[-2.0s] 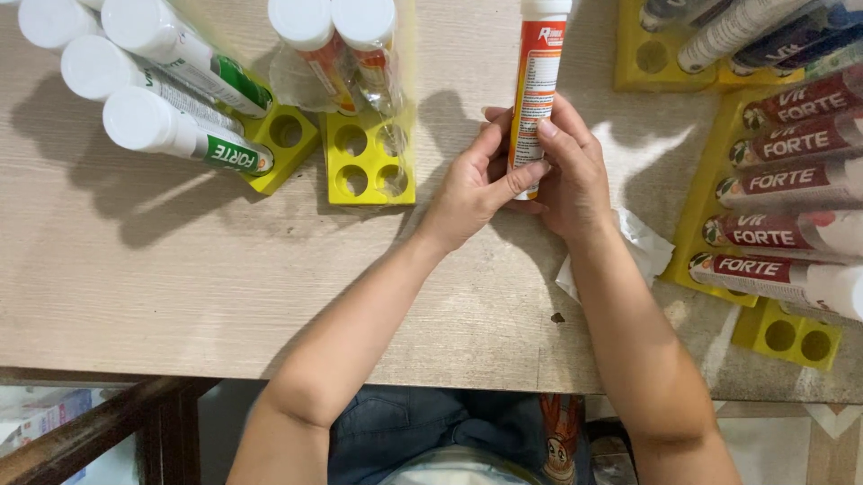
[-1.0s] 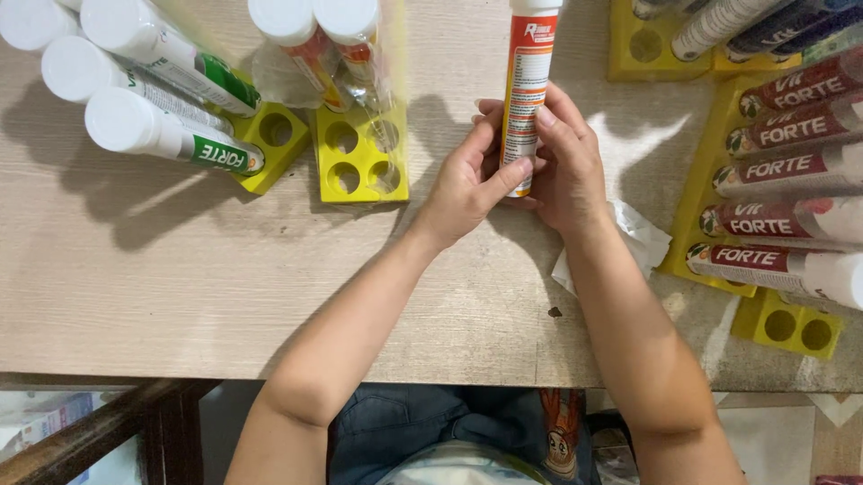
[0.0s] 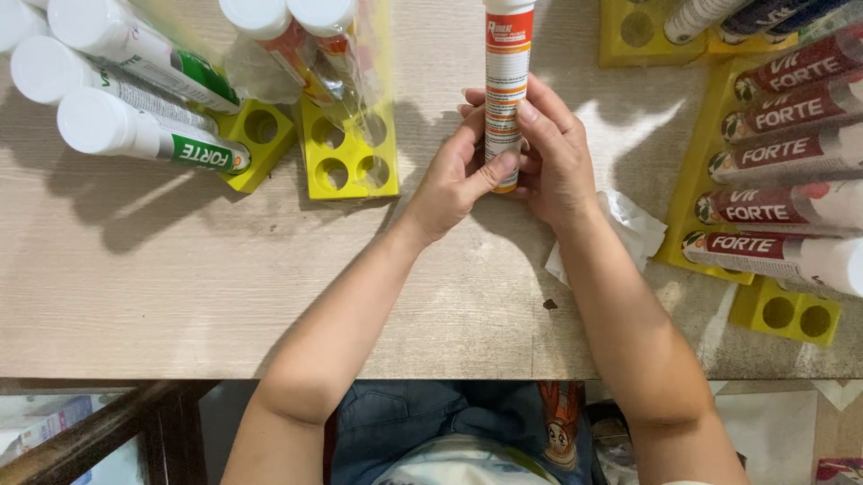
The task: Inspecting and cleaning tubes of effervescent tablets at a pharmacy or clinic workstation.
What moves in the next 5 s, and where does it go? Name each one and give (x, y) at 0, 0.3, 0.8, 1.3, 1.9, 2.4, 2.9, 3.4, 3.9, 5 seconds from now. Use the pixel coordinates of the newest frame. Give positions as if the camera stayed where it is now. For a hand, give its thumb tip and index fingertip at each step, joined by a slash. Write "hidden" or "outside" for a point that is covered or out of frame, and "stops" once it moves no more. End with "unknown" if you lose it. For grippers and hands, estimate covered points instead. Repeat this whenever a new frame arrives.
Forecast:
orange and white tablet tube: (506, 85) (505, 84) (507, 86) (517, 83) (525, 79) (527, 78) (527, 78) (524, 78) (520, 78) (527, 77)
left hand: (513, 155)/(517, 108) (513, 153)/(516, 100) (511, 155)/(516, 101) (520, 161)/(519, 103) (537, 163)/(517, 92) (542, 168)/(513, 90) (543, 169)/(517, 96) (535, 160)/(515, 97) (526, 157)/(510, 93) (538, 163)/(512, 93)
right hand: (521, 104)/(500, 70) (521, 105)/(502, 69) (523, 106)/(504, 73) (541, 98)/(502, 72) (547, 100)/(504, 73) (542, 103)/(504, 82) (542, 105)/(507, 68) (538, 105)/(501, 84) (540, 103)/(503, 79) (533, 113)/(506, 80)

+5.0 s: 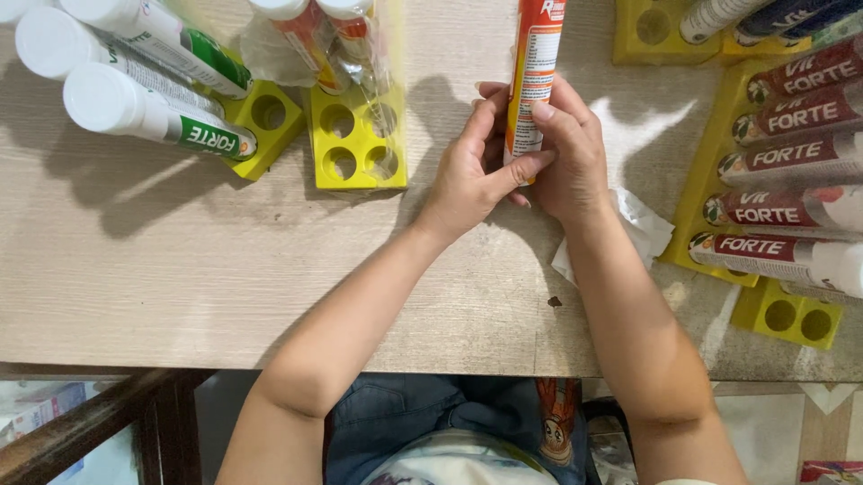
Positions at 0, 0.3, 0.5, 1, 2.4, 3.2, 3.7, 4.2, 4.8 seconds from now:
orange and white tablet tube: (535, 69) (535, 70) (533, 72) (525, 71) (519, 74) (517, 75) (526, 72) stops
left hand: (543, 157)/(519, 86) (541, 157)/(519, 86) (538, 154)/(520, 90) (527, 151)/(522, 95) (521, 140)/(517, 82) (519, 139)/(514, 81) (535, 151)/(520, 86) (534, 157)/(508, 85) (537, 158)/(508, 92)
right hand: (541, 105)/(513, 71) (541, 106)/(514, 64) (544, 104)/(512, 70) (538, 104)/(520, 55) (534, 104)/(528, 56) (536, 100)/(525, 57) (544, 101)/(516, 63) (534, 104)/(514, 70) (534, 102)/(510, 78)

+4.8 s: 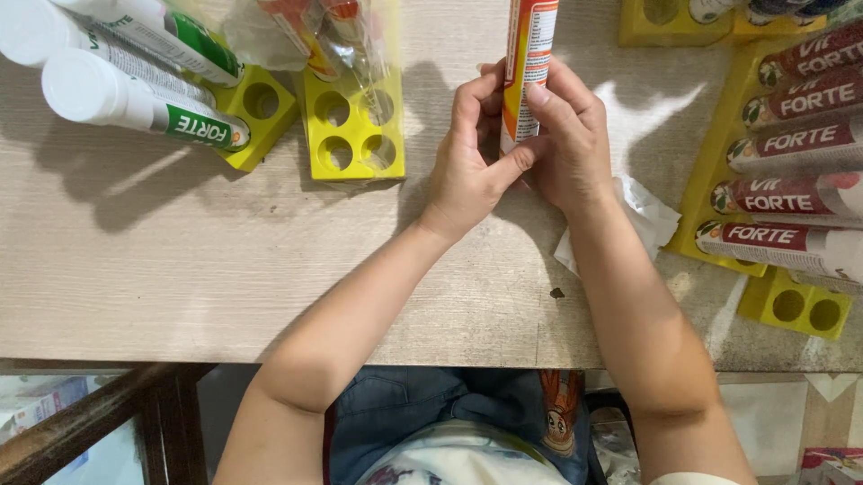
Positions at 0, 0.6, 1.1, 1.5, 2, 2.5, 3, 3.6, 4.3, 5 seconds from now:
left hand: (538, 147)/(508, 78) (536, 142)/(506, 75) (528, 134)/(503, 67) (521, 130)/(506, 63) (525, 133)/(512, 64) (526, 129)/(514, 65) (518, 125)/(514, 65) (515, 125)/(515, 68) (527, 130)/(518, 68) (551, 152)/(514, 81)
right hand: (535, 88)/(510, 63) (538, 88)/(512, 53) (534, 90)/(523, 37) (532, 92)/(527, 40) (531, 93)/(528, 37) (531, 92)/(529, 36) (532, 90)/(526, 38) (532, 90)/(526, 38) (540, 84)/(521, 47) (534, 96)/(507, 59)

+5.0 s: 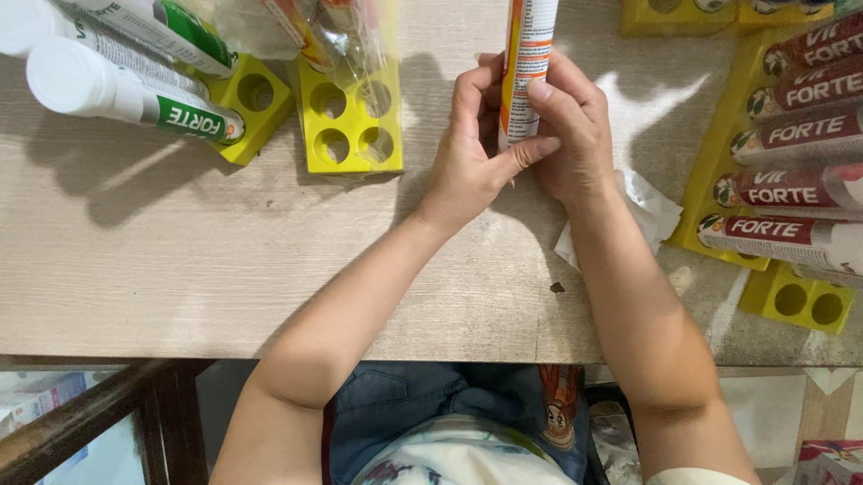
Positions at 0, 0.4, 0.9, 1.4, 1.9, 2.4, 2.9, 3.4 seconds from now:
left hand: (553, 145)/(515, 71) (555, 148)/(517, 72) (555, 150)/(515, 73) (553, 144)/(514, 72) (542, 132)/(513, 67) (536, 124)/(512, 59) (514, 134)/(507, 44) (504, 128)/(504, 50)
right hand: (536, 86)/(508, 48) (538, 86)/(509, 50) (538, 86)/(510, 46) (538, 85)/(510, 48) (535, 85)/(516, 40) (539, 81)/(516, 38) (544, 90)/(527, 19) (575, 63)/(504, 34)

